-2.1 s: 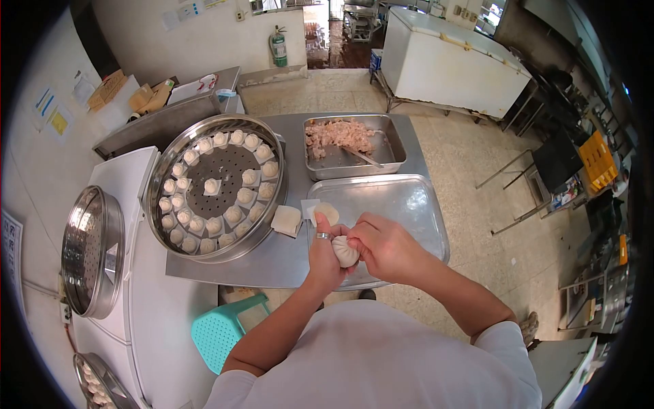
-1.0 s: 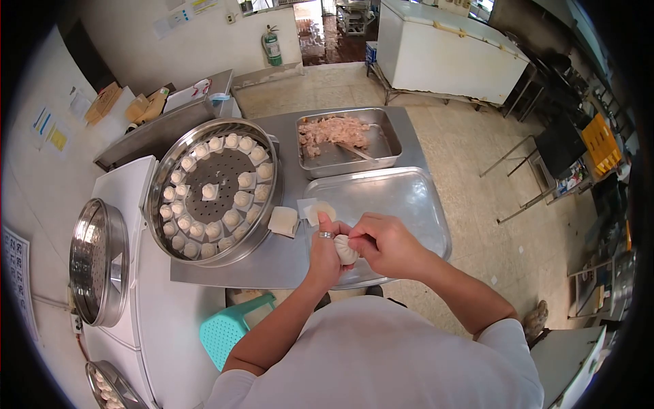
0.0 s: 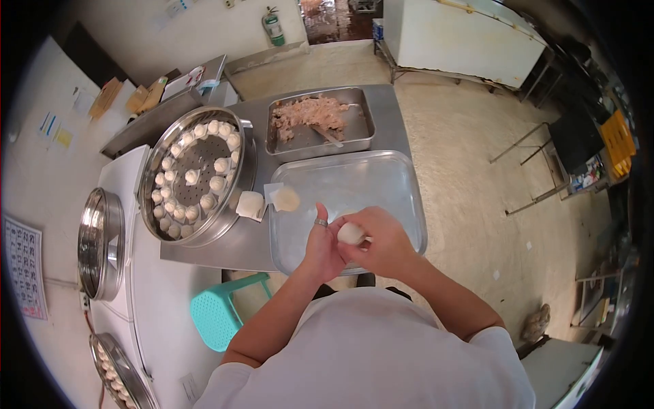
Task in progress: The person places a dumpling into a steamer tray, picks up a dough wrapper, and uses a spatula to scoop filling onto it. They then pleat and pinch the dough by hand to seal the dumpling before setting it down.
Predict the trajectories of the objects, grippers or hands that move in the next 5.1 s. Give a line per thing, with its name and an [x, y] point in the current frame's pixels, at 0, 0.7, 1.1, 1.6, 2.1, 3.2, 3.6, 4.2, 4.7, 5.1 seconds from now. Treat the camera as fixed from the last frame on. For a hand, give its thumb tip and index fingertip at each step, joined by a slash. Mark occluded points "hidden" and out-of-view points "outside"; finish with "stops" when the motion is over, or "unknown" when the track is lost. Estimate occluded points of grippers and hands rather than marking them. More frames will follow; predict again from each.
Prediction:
pleated white dumpling: [350, 234] [327, 210] [308, 206] [329, 167] [296, 131] [304, 213] [304, 220] [306, 222] [308, 223] [283, 229]
square white paper liner: hidden hidden hidden [271, 185] [297, 205] [292, 215] [294, 220] [299, 222] [305, 228] [278, 233]
left hand: [316, 204]/[364, 215] [311, 196]/[325, 198] [290, 193]/[280, 184] [268, 185]/[262, 186] [294, 208]/[293, 206] [298, 242]/[296, 228] [294, 239]/[291, 222] [288, 237]/[280, 221] [291, 250]/[293, 248] [256, 223]/[278, 222]
right hand: [349, 243]/[346, 218] [324, 195]/[318, 197] [309, 188]/[300, 196] [322, 159]/[321, 157] [290, 133]/[292, 126] [303, 217]/[299, 205] [307, 225]/[301, 210] [311, 228]/[296, 214] [311, 231]/[305, 215] [277, 236]/[274, 220]

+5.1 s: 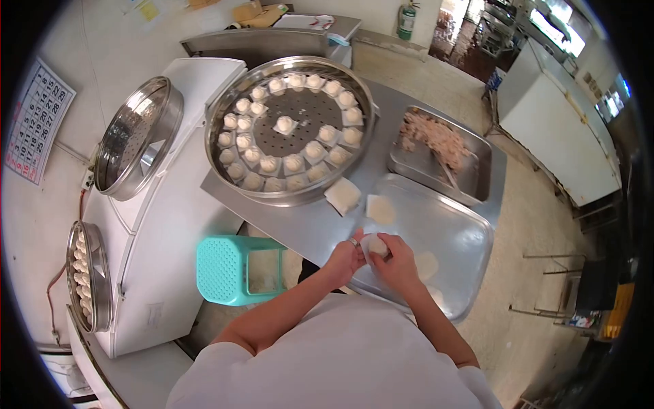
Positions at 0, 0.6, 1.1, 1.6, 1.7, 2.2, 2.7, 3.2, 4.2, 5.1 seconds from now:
pleated white dumpling: [377, 246] [275, 114] [269, 96] [273, 97] stops
square white paper liner: [372, 248] [270, 117] [266, 98] [271, 100] stops
round dough wrapper: [425, 266] [425, 266] [425, 266] [425, 266] [425, 266] [425, 266] [425, 266] [424, 268] [422, 273] [373, 264]
left hand: [357, 228]/[374, 235] [244, 121]/[260, 121] [237, 155]/[236, 143] [237, 155]/[237, 142] [237, 155]/[236, 141] [241, 156]/[240, 145] [469, 187]/[471, 171] [620, 207]/[615, 193] [382, 264]/[385, 259] [372, 254]/[373, 259]
right hand: [373, 254]/[378, 236] [269, 119]/[272, 106] [265, 95]/[270, 90] [270, 98]/[274, 92] [270, 98]/[274, 92] [293, 77]/[300, 79] [392, 216]/[393, 230] [452, 301]/[449, 304] [423, 268]/[427, 265] [384, 248]/[385, 256]

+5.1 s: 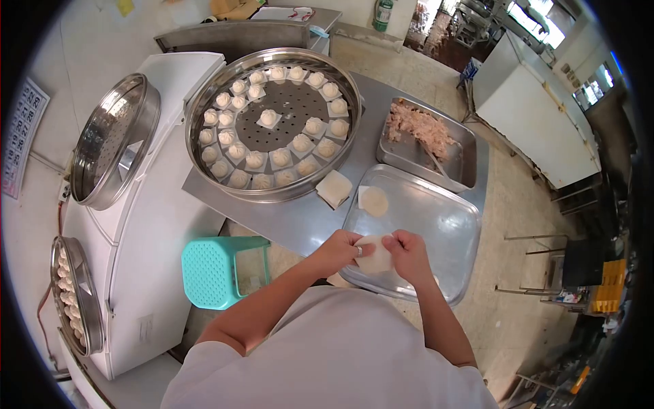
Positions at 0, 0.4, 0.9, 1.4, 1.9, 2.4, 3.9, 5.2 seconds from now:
round dough wrapper: [373, 256] [405, 257] [396, 257] [388, 247] [379, 227] [383, 202] [394, 163] [400, 175]
flat metal spatula: [437, 164] [437, 164] [437, 164] [432, 155] [408, 150] [414, 152] [457, 165] [444, 166]
left hand: [375, 245]/[374, 251] [403, 243]/[401, 247] [403, 252]/[400, 244] [391, 237]/[392, 240] [378, 212]/[386, 220] [381, 185]/[391, 195] [400, 156]/[401, 158] [400, 166]/[404, 170]
right hand: [385, 239]/[386, 247] [422, 242]/[416, 247] [452, 215]/[451, 210] [435, 166]/[438, 164] [432, 155]/[427, 153] [436, 165]/[429, 161] [480, 182]/[473, 175] [464, 174]/[461, 175]

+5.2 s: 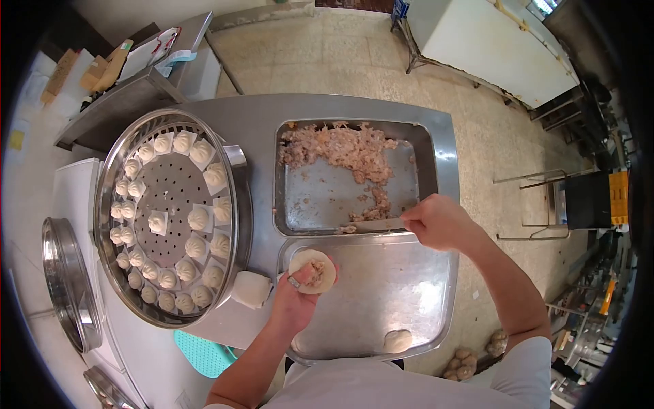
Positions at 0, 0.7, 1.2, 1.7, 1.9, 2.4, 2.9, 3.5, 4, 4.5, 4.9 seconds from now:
round dough wrapper: [312, 272] [296, 283] [291, 267] [285, 295] [283, 302] [269, 306] [262, 327] [271, 343] [309, 356] [415, 379] [444, 397]
flat metal spatula: [380, 224] [366, 231] [320, 282] [335, 317] [315, 319] [303, 329] [289, 349] [376, 228] [397, 233] stops
left hand: [305, 267]/[318, 258] [288, 275]/[303, 266] [260, 255]/[290, 249] [247, 274]/[287, 276] [242, 279]/[285, 283] [230, 283]/[275, 291] [232, 296]/[273, 316] [271, 344]/[282, 329] [307, 350]/[321, 347] [419, 378]/[424, 369] [446, 401]/[452, 387]
right hand: [415, 223]/[412, 224] [399, 234]/[393, 233] [364, 314]/[349, 299] [368, 335]/[354, 326] [362, 341]/[350, 332] [347, 357]/[335, 347] [342, 366]/[317, 364] [400, 261]/[397, 252] [394, 332]/[392, 324] [430, 391]/[428, 387] [444, 398]/[441, 393]

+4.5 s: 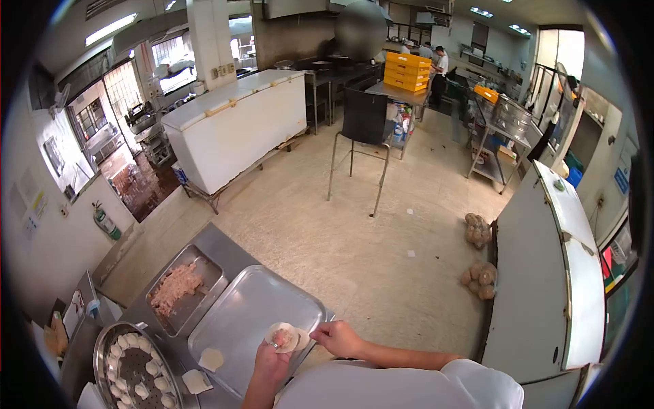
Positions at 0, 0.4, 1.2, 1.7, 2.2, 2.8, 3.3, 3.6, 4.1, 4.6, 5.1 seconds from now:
round dough wrapper: [282, 337] [302, 325] [259, 349] [249, 350] [261, 351] [266, 353] [263, 357] [255, 358] [255, 357] [258, 361] [256, 365]
left hand: [276, 334]/[282, 328] [300, 325]/[302, 315] [262, 347]/[260, 340] [247, 348]/[248, 342] [261, 350]/[261, 340] [262, 351]/[269, 342] [259, 355]/[264, 346] [253, 356]/[258, 348] [252, 353]/[261, 347] [261, 359]/[267, 356] [258, 365]/[262, 363]
right hand: [312, 334]/[313, 334] [332, 326]/[329, 327] [276, 347]/[278, 352] [263, 349]/[266, 353] [277, 348]/[279, 349] [278, 348]/[276, 346] [275, 351]/[278, 354] [270, 352]/[271, 352] [269, 353]/[270, 353] [269, 355]/[270, 353] [265, 359]/[266, 357]

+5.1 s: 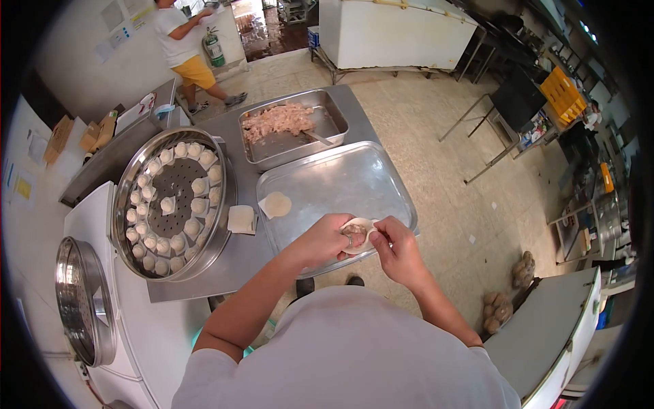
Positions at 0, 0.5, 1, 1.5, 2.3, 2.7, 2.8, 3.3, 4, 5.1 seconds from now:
round dough wrapper: [359, 235] [362, 228] [362, 231] [363, 236] [360, 221] [350, 215] [352, 214] [352, 216] [349, 215] [341, 209]
left hand: [365, 236]/[365, 236] [365, 219]/[372, 222] [367, 228]/[368, 230] [364, 242]/[365, 244] [356, 200]/[361, 212] [336, 190]/[355, 211] [336, 189]/[355, 210] [334, 186]/[353, 211] [337, 184]/[356, 211] [310, 167]/[351, 201]
right hand: [375, 233]/[376, 232] [378, 226]/[379, 224] [377, 229]/[378, 227] [375, 235]/[376, 234] [372, 224]/[373, 223] [359, 223]/[360, 221] [359, 221]/[361, 219] [360, 219]/[361, 216] [361, 214]/[362, 213] [365, 208]/[358, 201]

